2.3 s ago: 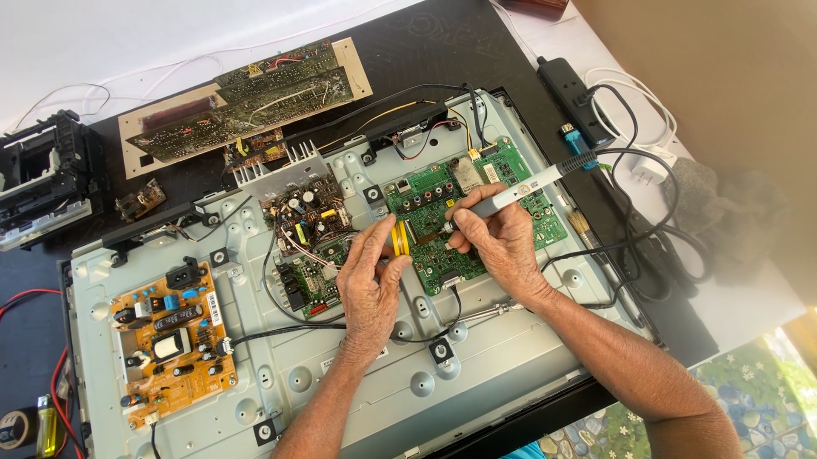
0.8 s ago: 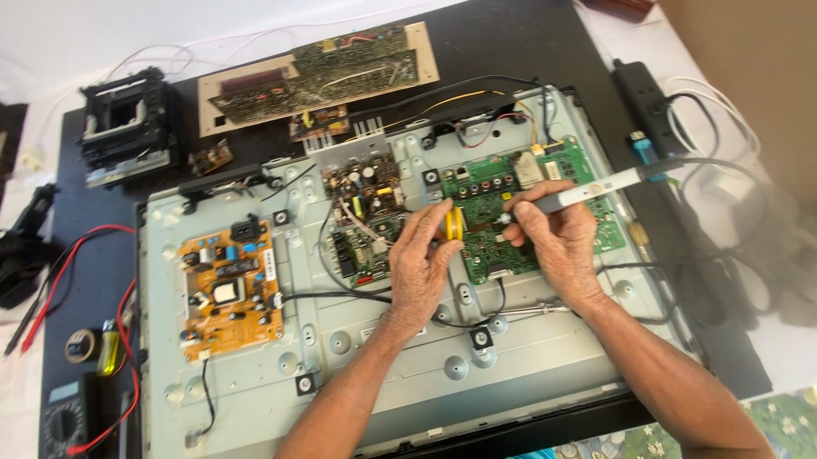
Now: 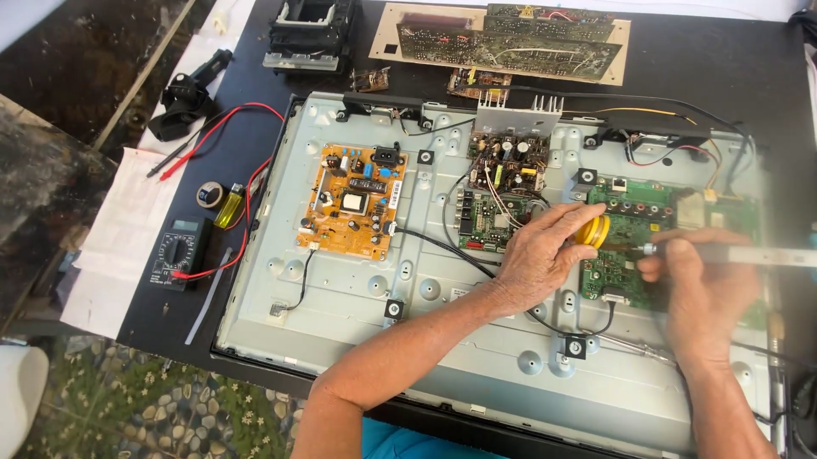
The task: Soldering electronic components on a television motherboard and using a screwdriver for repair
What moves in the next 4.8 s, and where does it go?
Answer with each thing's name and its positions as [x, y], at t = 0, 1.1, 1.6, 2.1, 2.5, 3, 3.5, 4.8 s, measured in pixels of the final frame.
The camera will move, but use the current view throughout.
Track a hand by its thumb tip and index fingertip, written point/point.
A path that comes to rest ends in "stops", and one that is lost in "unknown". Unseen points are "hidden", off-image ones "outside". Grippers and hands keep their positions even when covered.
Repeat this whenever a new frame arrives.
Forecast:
grey soldering iron: [747, 254] [742, 260] [728, 298] [801, 304] [808, 315] [771, 336] [682, 364] [788, 354]
yellow solder wire spool: [594, 232] [595, 236] [594, 227] [595, 224] [575, 223] [567, 228] [556, 219] [579, 208]
left hand: [594, 248]/[596, 205] [599, 252]/[604, 209] [597, 245]/[596, 203] [600, 244]/[595, 200] [579, 241]/[574, 204] [568, 241]/[565, 206] [553, 235]/[549, 198] [575, 215]/[572, 188]
right hand: [675, 240]/[666, 238] [680, 244]/[690, 242] [663, 265]/[685, 263] [732, 282]/[742, 274] [739, 281]/[756, 272] [696, 291]/[721, 290] [621, 299]/[624, 288] [739, 291]/[704, 288]

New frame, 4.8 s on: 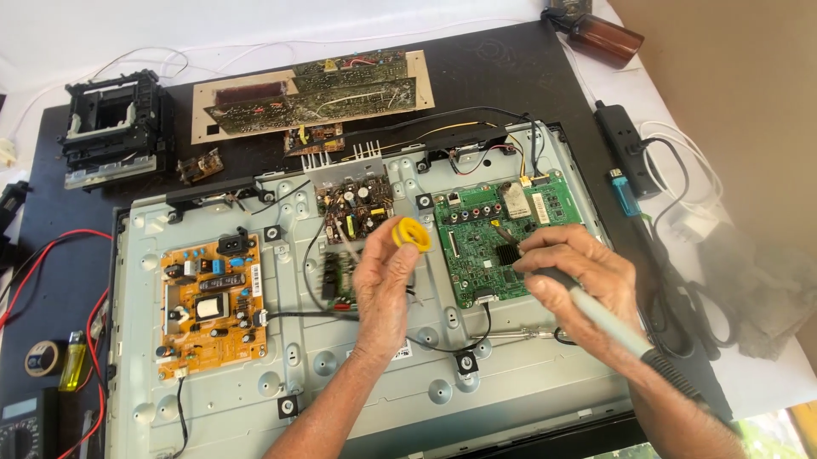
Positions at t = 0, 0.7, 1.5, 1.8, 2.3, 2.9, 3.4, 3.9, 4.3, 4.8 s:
grey soldering iron: [587, 306] [564, 313] [581, 306] [607, 289] [601, 241] [576, 219] [572, 213] [575, 223] stops
yellow solder wire spool: [411, 235] [294, 278] [409, 281] [400, 274] [448, 249] [475, 200] [476, 203] [472, 201] [474, 205] [474, 209]
left hand: [407, 244]/[401, 217] [297, 297]/[283, 265] [411, 295]/[407, 264] [404, 288]/[397, 257] [457, 267]/[440, 231] [490, 211]/[469, 183] [492, 215]/[474, 183] [488, 218]/[471, 185] [492, 221]/[473, 188] [491, 225]/[471, 194]
right hand: [537, 269]/[521, 271] [502, 277]/[502, 265] [513, 275]/[521, 264] [528, 271]/[539, 252] [534, 234]/[541, 213] [528, 208]/[535, 202] [518, 202]/[523, 201] [521, 208]/[520, 214] stops

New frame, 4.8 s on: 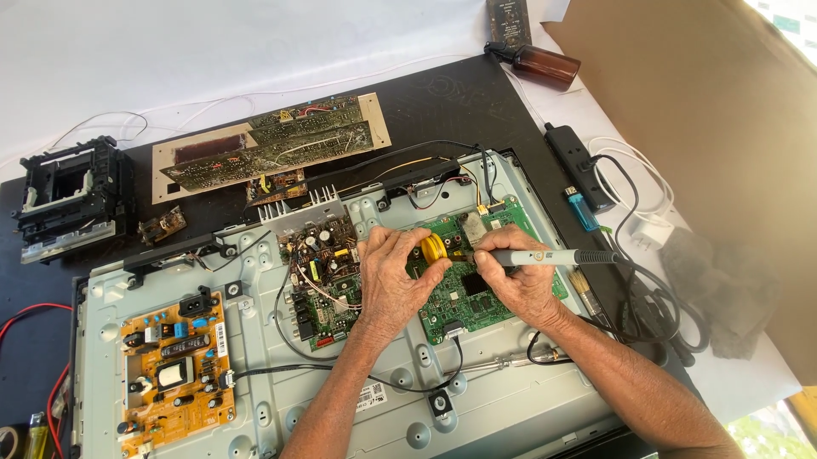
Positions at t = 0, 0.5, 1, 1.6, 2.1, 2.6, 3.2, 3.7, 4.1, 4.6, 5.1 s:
grey soldering iron: [531, 258] [533, 276] [503, 304] [510, 297] [500, 306] [498, 310] [500, 310] [513, 306] [535, 282] [537, 268] [522, 271]
yellow solder wire spool: [433, 249] [422, 243] [435, 247] [432, 247] [431, 246] [434, 248] [432, 250] [428, 249] [409, 253] [405, 264] [399, 263]
left hand: [451, 263]/[429, 235] [437, 251]/[413, 231] [446, 256]/[432, 224] [444, 260]/[435, 229] [447, 261]/[433, 229] [448, 260]/[434, 225] [441, 260]/[434, 227] [430, 253]/[425, 226] [429, 261]/[407, 237] [421, 270]/[402, 252] [414, 269]/[394, 249]
right hand: [479, 246]/[480, 250] [483, 255]/[480, 255] [459, 268]/[455, 263] [454, 268]/[462, 259] [453, 274]/[457, 270] [458, 271]/[463, 275] [459, 269]/[464, 273] [463, 261]/[466, 267] [478, 249]/[485, 244] [475, 262]/[482, 246] [462, 267]/[467, 255]

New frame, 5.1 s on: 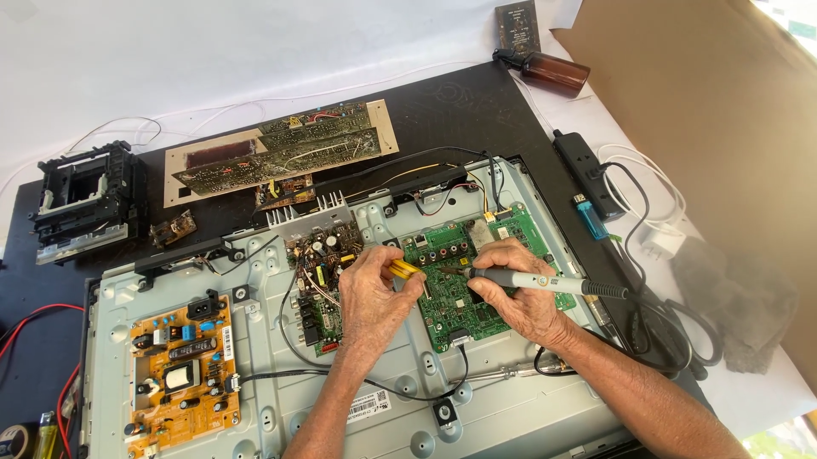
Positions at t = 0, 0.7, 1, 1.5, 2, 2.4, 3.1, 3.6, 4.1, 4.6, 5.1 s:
grey soldering iron: [530, 280] [522, 280] [521, 283] [517, 284] [516, 282] [518, 282] [513, 286] stops
left hand: [421, 277]/[401, 257] [415, 290]/[404, 259] [416, 293]/[405, 261] [414, 292]/[405, 261] [416, 292]/[406, 261] [415, 291]/[405, 260] [414, 289]/[401, 259] [415, 289]/[401, 260] stops
right hand: [469, 276]/[474, 263] [465, 276]/[471, 266] [463, 277]/[468, 268] [461, 279]/[465, 269] [461, 277]/[465, 269] [462, 277]/[466, 267] [456, 280]/[461, 269] stops

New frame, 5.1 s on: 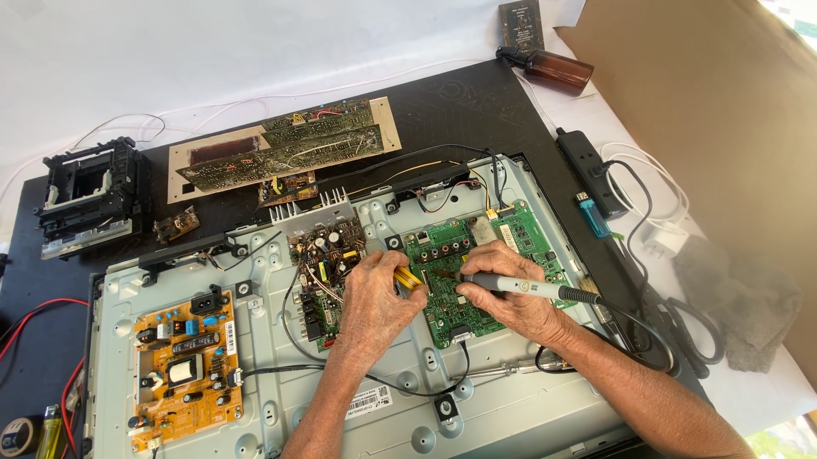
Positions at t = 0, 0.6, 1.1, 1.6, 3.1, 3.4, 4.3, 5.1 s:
grey soldering iron: [513, 284] [513, 285] [515, 288] [541, 269] [537, 269] stops
yellow solder wire spool: [407, 278] [405, 281] [406, 283] [427, 275] [429, 271] stops
left hand: [423, 291]/[406, 265] [420, 293]/[405, 268] [419, 293]/[405, 268] [437, 290]/[422, 248] [438, 287]/[426, 249] [438, 287]/[429, 252] [439, 284]/[433, 249] [438, 282]/[438, 246]
right hand: [457, 282]/[462, 269] [457, 283]/[462, 271] [459, 283]/[464, 273] [485, 257]/[488, 256] stops

